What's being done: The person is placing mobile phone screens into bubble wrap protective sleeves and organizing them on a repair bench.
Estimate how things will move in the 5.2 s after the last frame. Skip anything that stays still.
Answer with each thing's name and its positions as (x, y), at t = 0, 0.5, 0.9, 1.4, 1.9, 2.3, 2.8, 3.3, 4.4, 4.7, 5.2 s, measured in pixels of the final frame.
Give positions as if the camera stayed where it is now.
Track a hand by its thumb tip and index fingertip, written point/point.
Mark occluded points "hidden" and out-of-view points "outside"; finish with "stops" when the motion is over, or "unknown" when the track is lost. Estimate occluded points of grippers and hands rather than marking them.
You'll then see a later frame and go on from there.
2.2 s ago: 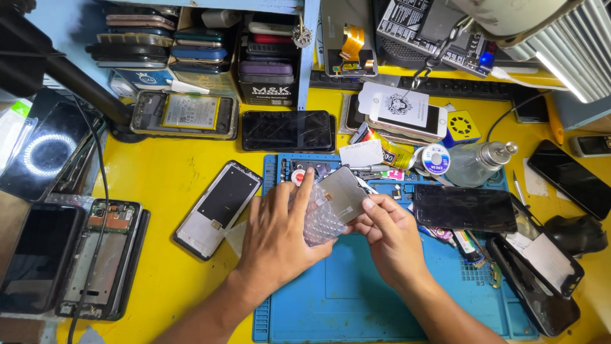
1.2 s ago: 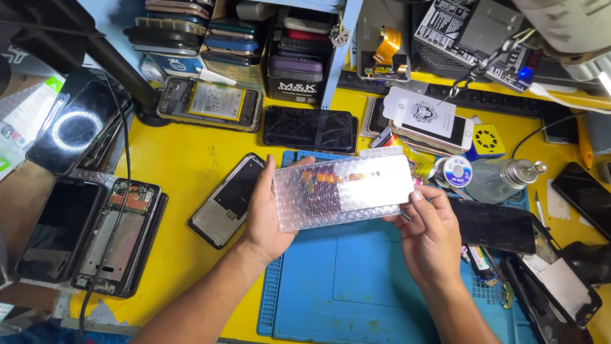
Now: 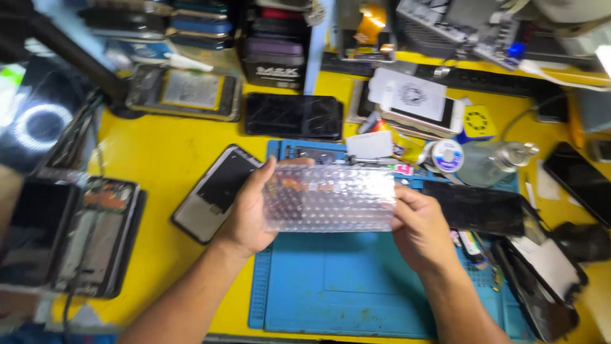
silver-backed phone screen with orange flex cable: (330, 198) (329, 198) (329, 192) (354, 206) (348, 231) (328, 242) (321, 244) (331, 244) (337, 240) (322, 248) (323, 234)
clear bubble wrap sleeve: (329, 198) (328, 198) (327, 192) (354, 206) (348, 230) (328, 241) (321, 243) (332, 242) (338, 238) (322, 246) (324, 232)
left hand: (272, 157)/(312, 156) (272, 159)/(311, 161) (294, 169)/(310, 155) (306, 194)/(331, 187) (334, 213)/(344, 216) (334, 216)/(330, 229) (333, 220)/(325, 234) (323, 225)/(323, 228) (316, 229)/(319, 229) (327, 222)/(324, 225) (328, 223)/(316, 235)
right hand: (383, 198)/(379, 202) (386, 200)/(379, 204) (405, 188)/(394, 182) (393, 193)/(382, 177) (374, 207)/(367, 200) (372, 209)/(371, 200) (366, 210)/(367, 211) (368, 213)/(370, 216) (371, 225)/(377, 236) (363, 225)/(375, 237) (360, 220)/(371, 231)

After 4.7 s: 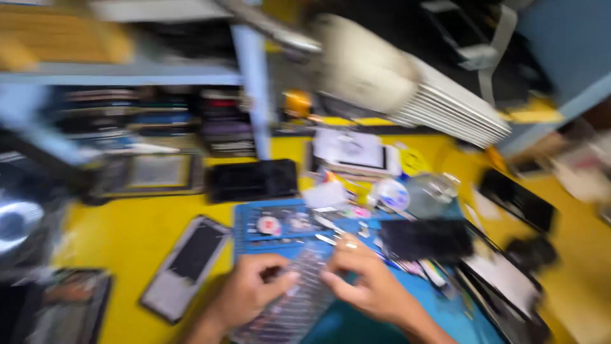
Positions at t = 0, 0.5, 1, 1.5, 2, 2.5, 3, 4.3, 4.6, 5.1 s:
silver-backed phone screen with orange flex cable: (291, 304) (292, 290) (302, 279) (308, 246) (307, 258) (307, 256) (321, 247) (334, 232) (335, 233) (331, 241)
clear bubble wrap sleeve: (291, 302) (294, 287) (302, 278) (308, 244) (307, 256) (307, 254) (321, 246) (334, 231) (335, 233) (331, 240)
bubble-wrapped screen with black marker writing: hidden outside outside outside outside outside (185, 108) (236, 241) (233, 241) outside
left hand: (296, 277)/(294, 281) (292, 277)/(283, 292) (295, 275)/(295, 283) (289, 242)/(294, 252) outside outside (173, 136)/(171, 112) (227, 222)/(304, 237) (225, 217)/(294, 230) outside
right hand: (322, 273)/(337, 284) (327, 269)/(340, 279) (326, 268)/(343, 277) (320, 248)/(325, 216) (314, 250)/(306, 231) (316, 250)/(307, 230) (334, 236)/(323, 220) (345, 222)/(337, 209) (345, 223)/(336, 208) (341, 230)/(331, 214)

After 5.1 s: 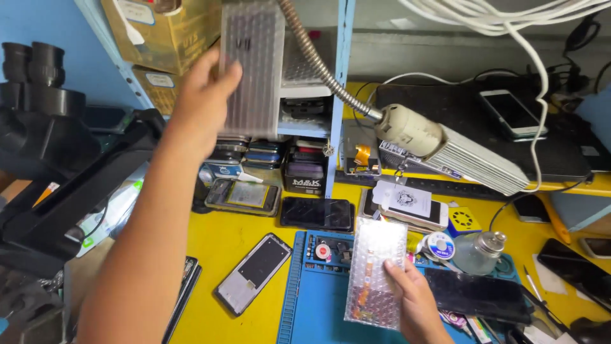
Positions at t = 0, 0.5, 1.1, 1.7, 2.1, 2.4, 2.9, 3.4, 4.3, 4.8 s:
bubble-wrapped screen with black marker writing: (251, 69) (295, 62) (279, 32) (257, 56) (266, 48) (226, 56) stops
bubble-wrapped screen with pink sticker: (305, 59) (305, 59) (305, 59) (305, 59) (305, 59) (311, 59) (286, 71) (296, 154) (284, 172) (260, 94)
left hand: (239, 68)/(236, 55) (321, 55)/(301, 57) (270, 18)/(256, 15) (263, 44)/(249, 43) (269, 40)/(264, 36) (323, 65)/(298, 71) (278, 85)/(282, 78) (285, 184)/(288, 166) (271, 198)/(295, 183) (238, 108)/(254, 102)

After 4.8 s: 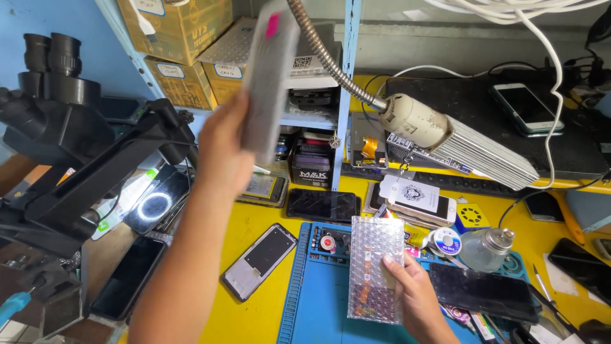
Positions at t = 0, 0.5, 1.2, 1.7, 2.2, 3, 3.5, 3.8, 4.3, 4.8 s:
silver-backed phone screen with orange flex cable: (376, 270) (380, 268) (379, 270) (378, 261) (371, 261) (365, 256) (381, 253) (411, 247) (392, 249) (391, 252)
clear bubble wrap sleeve: (376, 269) (380, 267) (379, 269) (378, 261) (371, 260) (365, 256) (381, 253) (411, 246) (392, 248) (391, 252)
bubble-wrapped screen with pink sticker: (268, 81) (314, 46) (311, 55) hidden hidden hidden hidden hidden hidden hidden
black smartphone: (129, 278) (129, 278) (129, 278) (129, 278) (129, 278) (129, 278) (129, 278) (129, 278) (140, 254) (151, 264)
left hand: (247, 96)/(263, 90) (294, 45)/(291, 51) (320, 27)/(308, 25) (318, 194)/(320, 185) (350, 234)/(354, 234) (346, 253)/(355, 248) (324, 254)/(343, 253) (313, 238)/(311, 260) (152, 268)/(128, 244) (169, 290)/(147, 251)
right hand: (385, 258)/(379, 243) (388, 257)/(382, 242) (388, 258)/(379, 244) (393, 254)/(384, 245) (392, 258)/(383, 247) (388, 269)/(386, 263) (405, 268)/(401, 243) (439, 233)/(433, 215) (397, 258)/(395, 241) (400, 261)/(393, 235)

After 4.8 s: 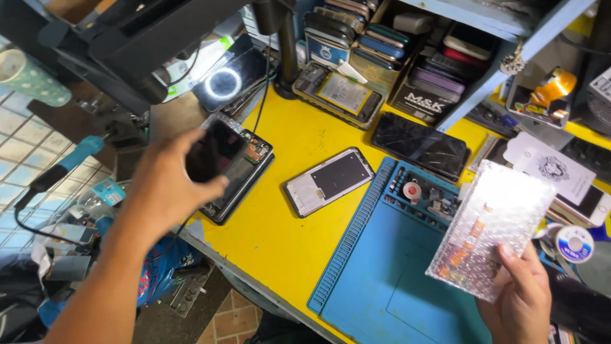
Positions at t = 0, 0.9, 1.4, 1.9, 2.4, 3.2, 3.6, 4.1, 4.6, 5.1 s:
silver-backed phone screen with orange flex cable: (491, 231) (501, 231) (489, 230) (489, 241) (497, 313) (494, 284) (475, 277) (309, 229) (185, 176) (189, 165)
clear bubble wrap sleeve: (491, 230) (501, 230) (489, 229) (496, 241) (497, 313) (494, 284) (475, 277) (309, 229) (185, 176) (189, 165)
black smartphone: (214, 153) (324, 257) stops
bubble-wrapped screen with red and blue marks: (221, 122) (204, 147) (191, 147) (434, 218) (491, 300) (502, 276) (480, 270) (318, 222) (188, 172) (191, 163)
opened phone chassis with copper circuit board: (239, 177) (239, 177) (239, 177) (239, 177) (239, 177) (242, 168) (264, 167) (264, 180) stops
left hand: (229, 186)/(210, 137) (206, 152)/(184, 125) (181, 157)/(177, 139) (425, 211)/(425, 189) (451, 297)/(461, 263) (250, 196)/(216, 140) (272, 197)/(238, 136) (290, 224)/(291, 186) (179, 165)/(187, 157) (220, 156)/(228, 136)
right hand: (503, 248)/(500, 212) (510, 245)/(510, 210) (492, 247)/(491, 215) (476, 246)/(477, 224) (462, 300)/(464, 279) (477, 301)/(496, 279) (467, 295)/(481, 264) (322, 237)/(327, 205) (336, 269)/(328, 260) (482, 268)/(472, 262)

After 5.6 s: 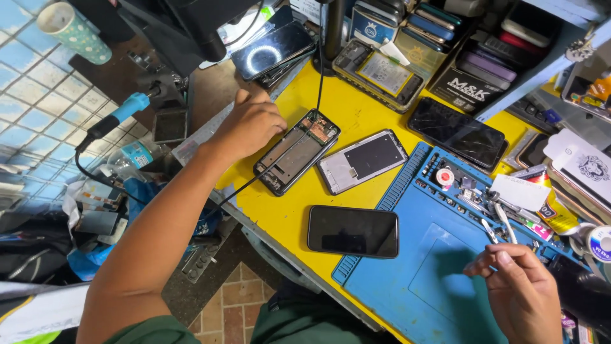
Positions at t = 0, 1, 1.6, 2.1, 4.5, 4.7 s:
small strip of clear tape: (283, 130) (260, 190) (337, 276) (336, 279) hidden hidden
left hand: (279, 127)/(286, 126) (228, 193)/(237, 186) (326, 278)/(336, 267) (326, 281)/(330, 271) unknown
right hand: (503, 257)/(489, 250) (451, 265)/(443, 253) (339, 279)/(330, 264) (342, 293)/(356, 259) (498, 325)/(490, 301) (502, 332)/(494, 309)

